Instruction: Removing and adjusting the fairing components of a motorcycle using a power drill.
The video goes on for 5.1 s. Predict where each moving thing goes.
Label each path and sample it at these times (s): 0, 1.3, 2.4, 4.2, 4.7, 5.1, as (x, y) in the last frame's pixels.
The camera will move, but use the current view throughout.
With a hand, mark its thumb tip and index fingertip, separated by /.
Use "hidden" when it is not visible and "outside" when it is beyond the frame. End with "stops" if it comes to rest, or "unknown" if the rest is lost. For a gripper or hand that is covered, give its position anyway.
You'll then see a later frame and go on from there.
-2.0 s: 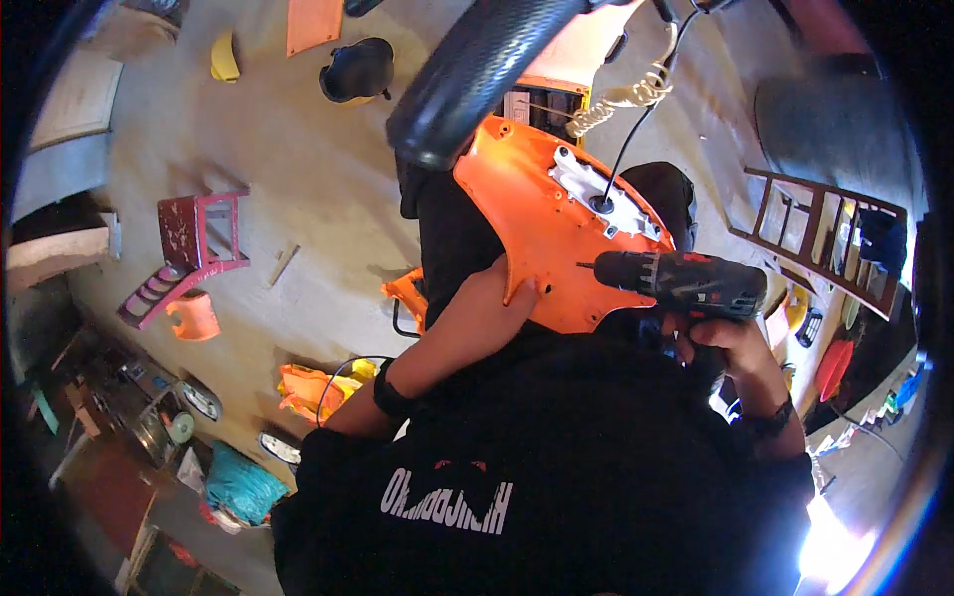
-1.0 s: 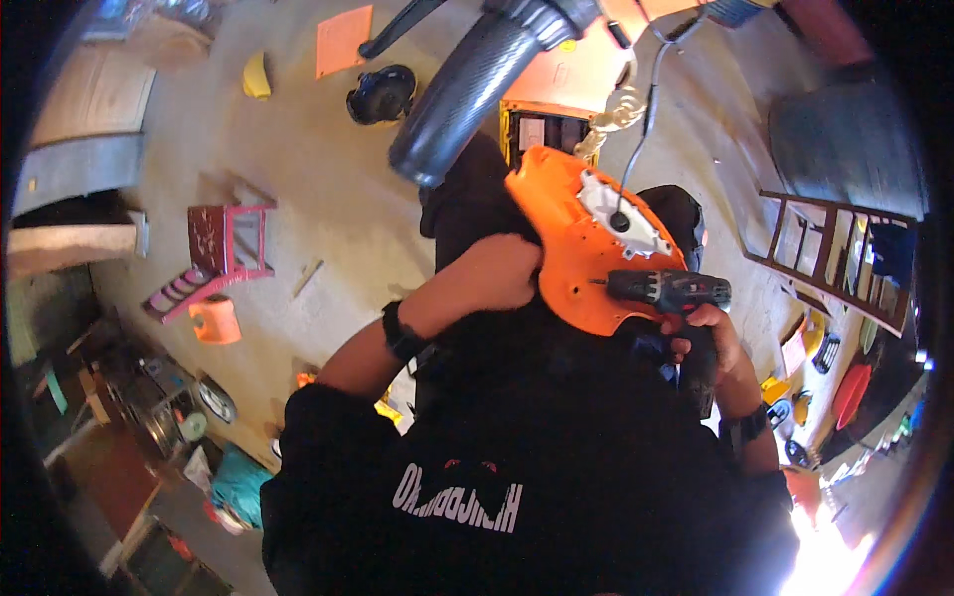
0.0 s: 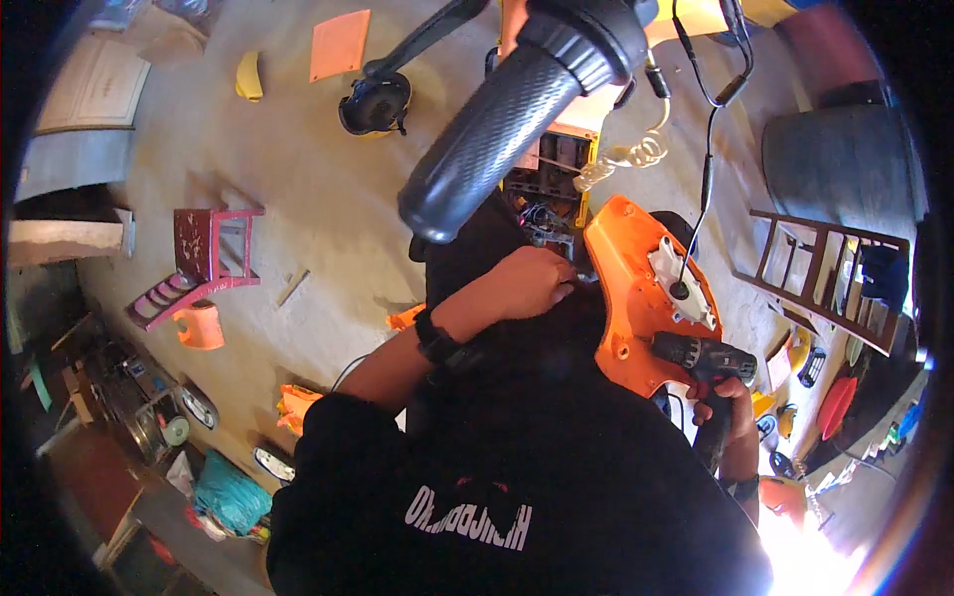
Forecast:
cordless power drill: (713, 362) (708, 363) (716, 373) (654, 321) stops
orange dashboard fairing panel: (650, 295) (653, 298) (573, 263) (510, 211) (435, 141) (425, 152)
left hand: (569, 293)/(568, 284) (597, 347)/(624, 343) (514, 308)/(532, 308) (464, 272)/(482, 266) (387, 194)/(407, 184) (380, 210)/(398, 200)
right hand: (722, 385)/(703, 374) (718, 383)/(700, 367) (715, 411)/(698, 373) (661, 341)/(635, 329) stops

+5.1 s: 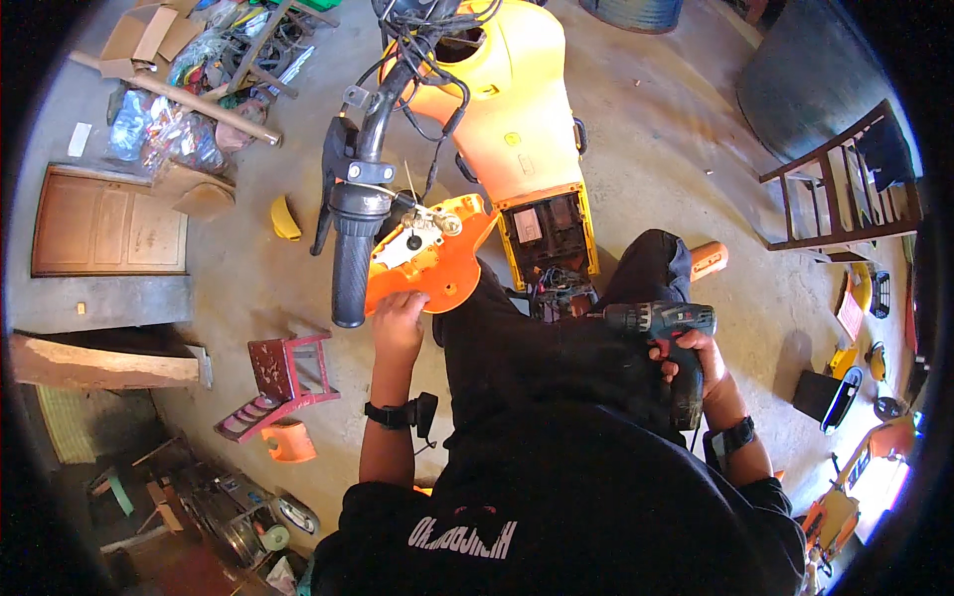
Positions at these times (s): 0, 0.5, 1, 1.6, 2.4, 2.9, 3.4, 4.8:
orange dashboard fairing panel: (429, 256) (463, 279) (513, 296) (518, 251) (512, 181) (521, 195) (483, 195) (483, 195)
cream coiled cord: (438, 222) (438, 222) (438, 222) (438, 222) (438, 222) (438, 222) (438, 222) (182, 114)
left hand: (412, 309)/(423, 299) (434, 334)/(448, 321) (479, 351)/(487, 340) (485, 301)/(497, 294) (526, 222)/(526, 218) (522, 241)/(529, 227) (525, 299)/(508, 234) (147, 121)/(144, 110)

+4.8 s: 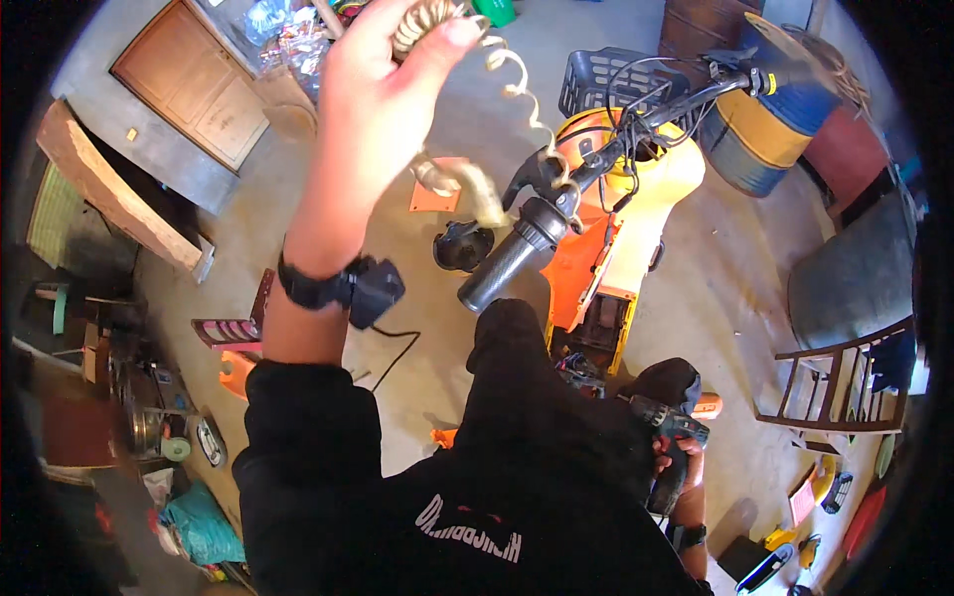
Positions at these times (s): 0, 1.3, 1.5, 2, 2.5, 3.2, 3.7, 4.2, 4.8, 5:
cordless power drill: (674, 428) (677, 427) (678, 427) (682, 435) (674, 436) (672, 443) (707, 404) (727, 401) (757, 422) (734, 414)
cream coiled cord: (447, 45) (537, 271) (517, 229) (508, 226) (468, 295) hidden hidden hidden hidden hidden
orange and yellow scooter: (629, 238) (629, 238) (629, 238) (629, 238) (629, 238) (629, 238) (629, 238) (614, 222) (598, 212) (597, 216)
left hand: (465, 30)/(455, 17) (544, 258)/(545, 249) (540, 278)/(538, 270) (521, 299)/(513, 290) (482, 316)/(470, 311) (559, 405)/(560, 398) (399, 286)/(403, 302) (483, 305)/(457, 227) (547, 300)/(535, 221) (544, 281)/(548, 221)
right hand: (685, 441)/(661, 436) (688, 444)/(666, 438) (690, 445)/(668, 440) (691, 449)/(667, 445) (683, 451)/(660, 447) (681, 452)/(656, 457) (710, 405)/(697, 407) (725, 409)/(716, 418) (744, 444)/(749, 450) (722, 436)/(730, 441)

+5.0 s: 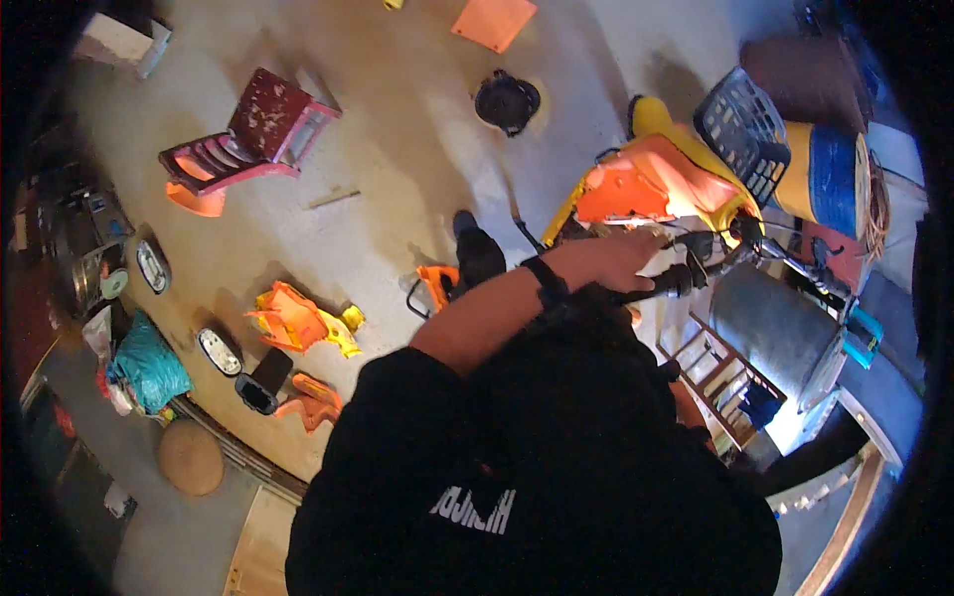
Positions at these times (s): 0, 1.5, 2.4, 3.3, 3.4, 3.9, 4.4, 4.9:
cordless power drill: (669, 372) hidden hidden (587, 394) (588, 380) (586, 369) (579, 376) (570, 381)
orange and yellow scooter: (663, 191) (620, 223) (620, 223) (618, 221) (621, 222) (621, 218) stops
left hand: (650, 290)/(667, 239) (350, 142)/(354, 145) (447, 87)/(448, 84) (626, 270)/(635, 278) (616, 257)/(629, 268) unknown
right hand: (659, 382)/(659, 385) (529, 335)/(524, 342) (298, 322)/(294, 322) (570, 398)/(594, 406) (574, 389)/(597, 392) (570, 366)/(593, 380) (572, 370)/(576, 379) (561, 373)/(561, 378)

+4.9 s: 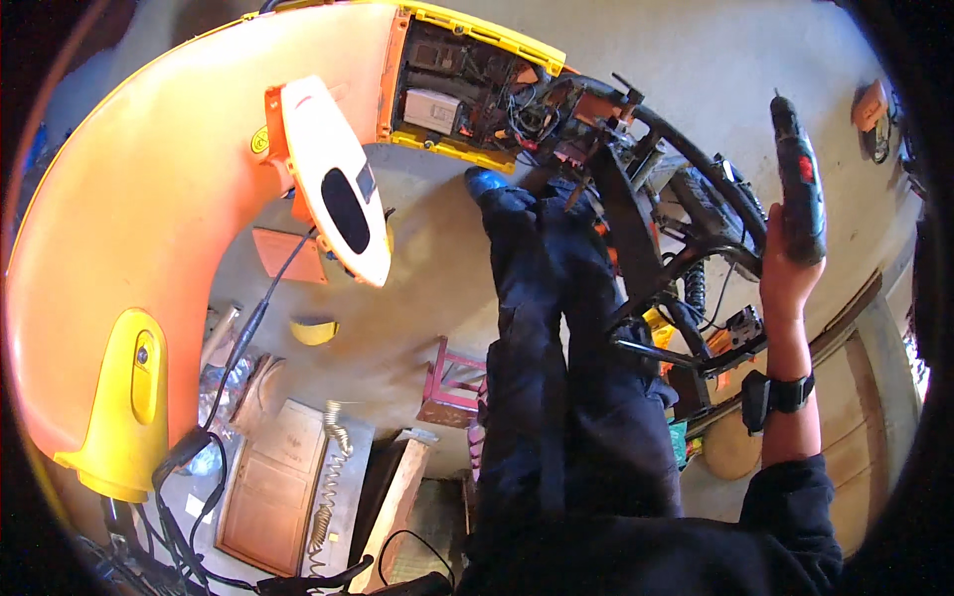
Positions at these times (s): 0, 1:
cordless power drill: (797, 182) (746, 156)
orange and yellow scooter: (373, 89) (411, 100)
left hand: (366, 568)/(352, 575) (330, 582)/outside
right hand: (775, 210)/(785, 201) (735, 199)/(773, 154)

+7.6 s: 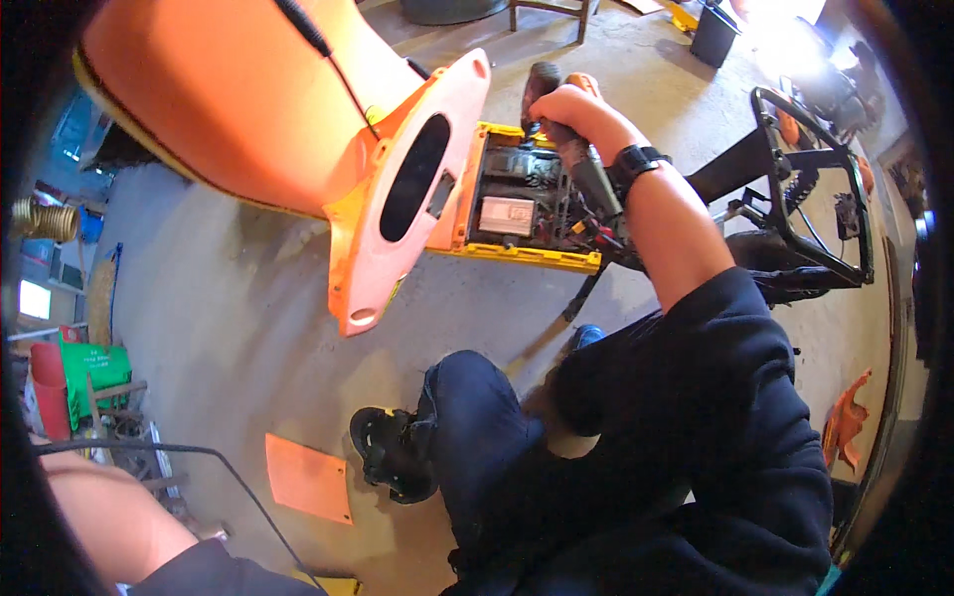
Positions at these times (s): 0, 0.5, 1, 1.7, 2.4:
cordless power drill: (549, 107) (551, 108) (562, 97) (629, 205) (646, 194)
right hand: (534, 112)/(544, 120) (541, 117)/(548, 123) (543, 105)/(552, 112) (621, 248)/(650, 202) (604, 228)/(624, 193)

